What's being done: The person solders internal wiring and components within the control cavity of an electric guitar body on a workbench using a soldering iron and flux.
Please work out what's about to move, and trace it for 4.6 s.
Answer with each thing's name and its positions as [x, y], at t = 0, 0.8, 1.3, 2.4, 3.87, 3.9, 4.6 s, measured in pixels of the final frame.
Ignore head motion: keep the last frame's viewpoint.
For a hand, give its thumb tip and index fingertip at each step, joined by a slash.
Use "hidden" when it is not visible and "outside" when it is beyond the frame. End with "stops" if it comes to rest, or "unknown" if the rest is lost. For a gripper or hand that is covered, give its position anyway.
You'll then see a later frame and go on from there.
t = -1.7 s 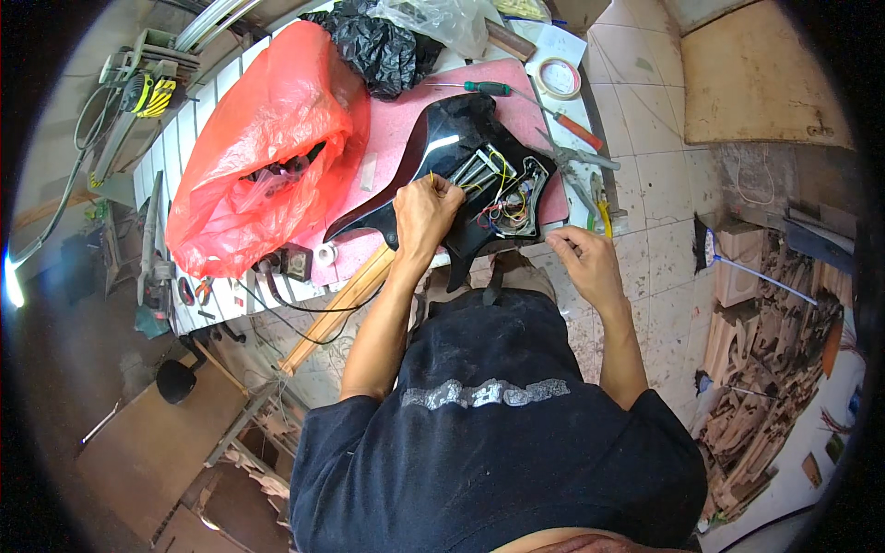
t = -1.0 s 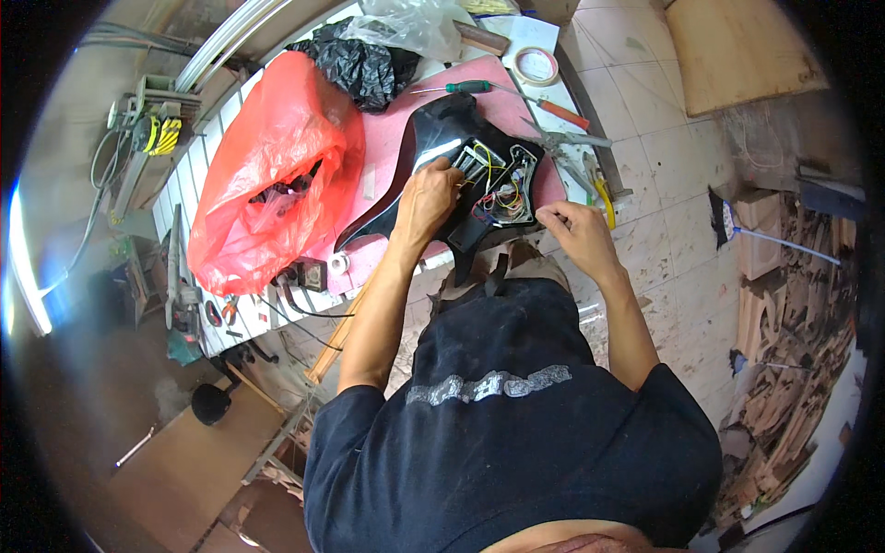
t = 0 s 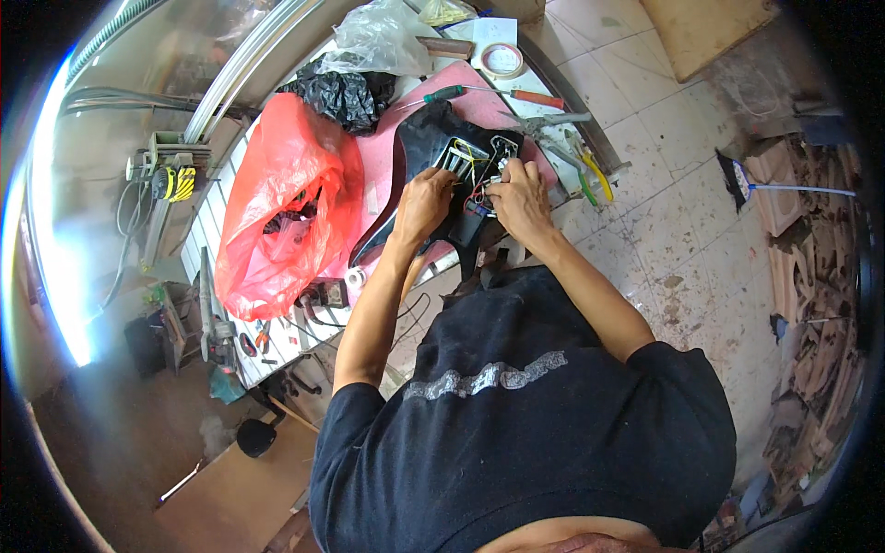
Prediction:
left hand: [449, 188]/[455, 179] [464, 177]/[466, 173] [457, 171]/[455, 164] [457, 180]/[465, 163] [454, 177]/[449, 166] [460, 173]/[452, 162] [465, 171]/[455, 165]
right hand: [496, 197]/[490, 193] [499, 190]/[494, 182] [504, 187]/[501, 180] [491, 188]/[490, 187] [500, 188]/[502, 186] [502, 188]/[504, 185] [508, 190]/[510, 186]

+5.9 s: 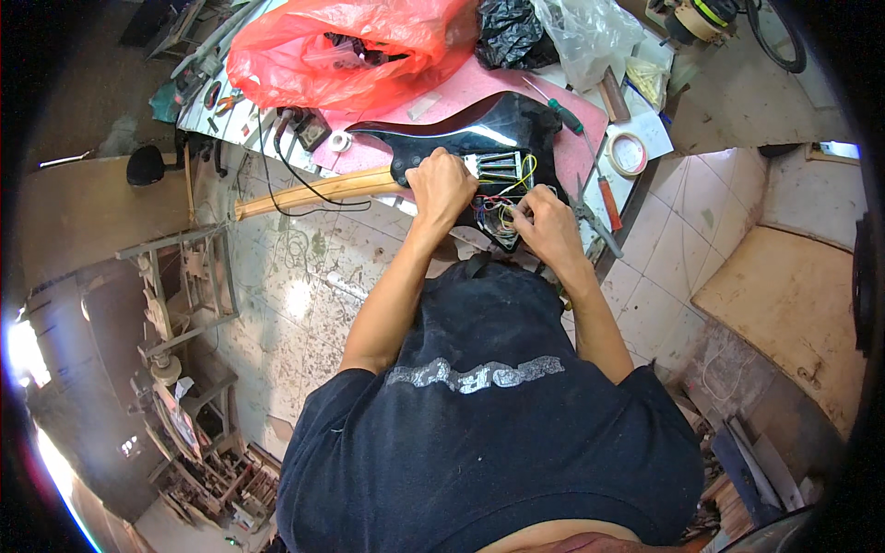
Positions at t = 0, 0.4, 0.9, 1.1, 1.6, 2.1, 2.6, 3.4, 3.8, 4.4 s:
left hand: [464, 177]/[458, 176] [467, 179]/[464, 178] [463, 177]/[462, 173] [460, 180]/[458, 173] [481, 183]/[475, 172] [477, 174]/[471, 173] [480, 177]/[471, 173] [474, 180]/[467, 174] [477, 180]/[470, 174] [385, 170]/[383, 149]

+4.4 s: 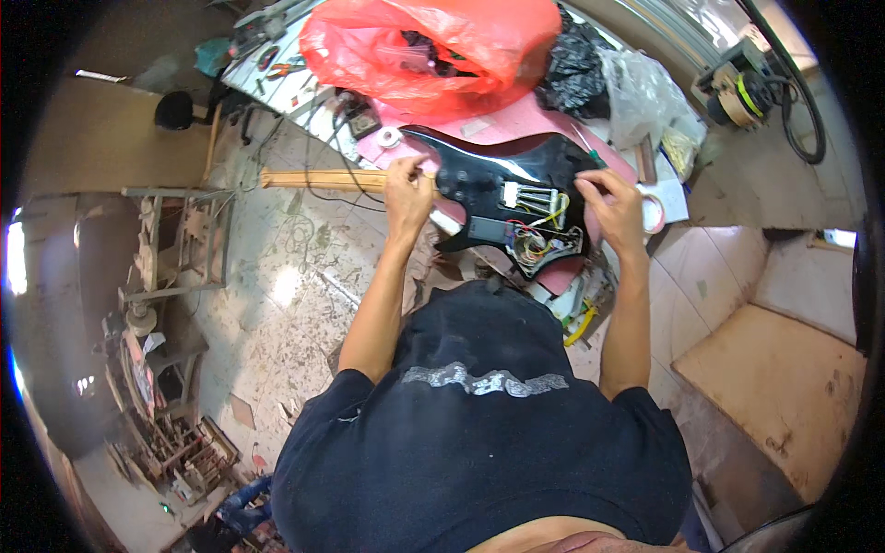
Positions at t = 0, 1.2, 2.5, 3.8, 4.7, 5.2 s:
white solder spool: [389, 137] [463, 238] [296, 244] [455, 206] stops
black corded soldering iron: [340, 111] hidden [352, 110] [564, 226] [561, 215] [557, 214]
left hand: [425, 177]/[428, 156] [478, 244]/[475, 229] [308, 234]/[308, 235] [471, 204]/[465, 200] stops
right hand: [584, 183]/[584, 178] [494, 251]/[488, 234] [346, 120]/[344, 103] [592, 232]/[586, 226] [583, 216]/[576, 216] [581, 214]/[574, 215]

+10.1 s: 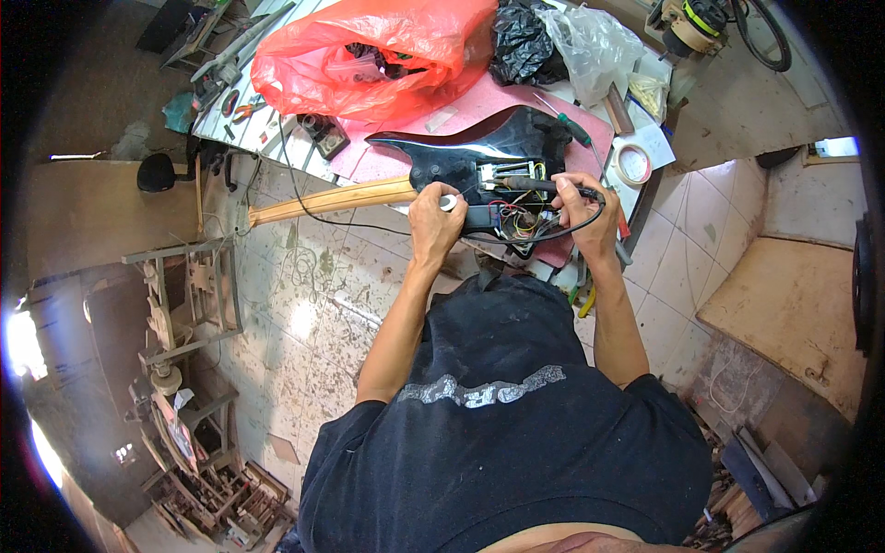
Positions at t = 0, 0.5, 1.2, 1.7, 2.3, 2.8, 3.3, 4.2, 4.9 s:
white solder spool: [448, 203] [385, 189] [356, 166] stops
black corded soldering iron: [541, 185] [561, 167] [578, 171] [578, 164] [581, 167] [575, 168] [574, 168] [549, 152] [542, 152]
left hand: [461, 196]/[453, 193] [404, 180]/[396, 179] [377, 159]/[354, 151] [486, 190]/[478, 184] [492, 187]/[486, 181] [485, 182]/[478, 183] [487, 183]/[479, 183] [479, 189]/[468, 190] [482, 189]/[472, 197]
right hand: [560, 179]/[556, 180] [593, 179]/[584, 170] [616, 191]/[608, 179] [619, 183]/[610, 172] [621, 189]/[610, 176] [618, 186]/[606, 174] [613, 183]/[603, 171] [574, 137]/[564, 139] [562, 137]/[554, 140]

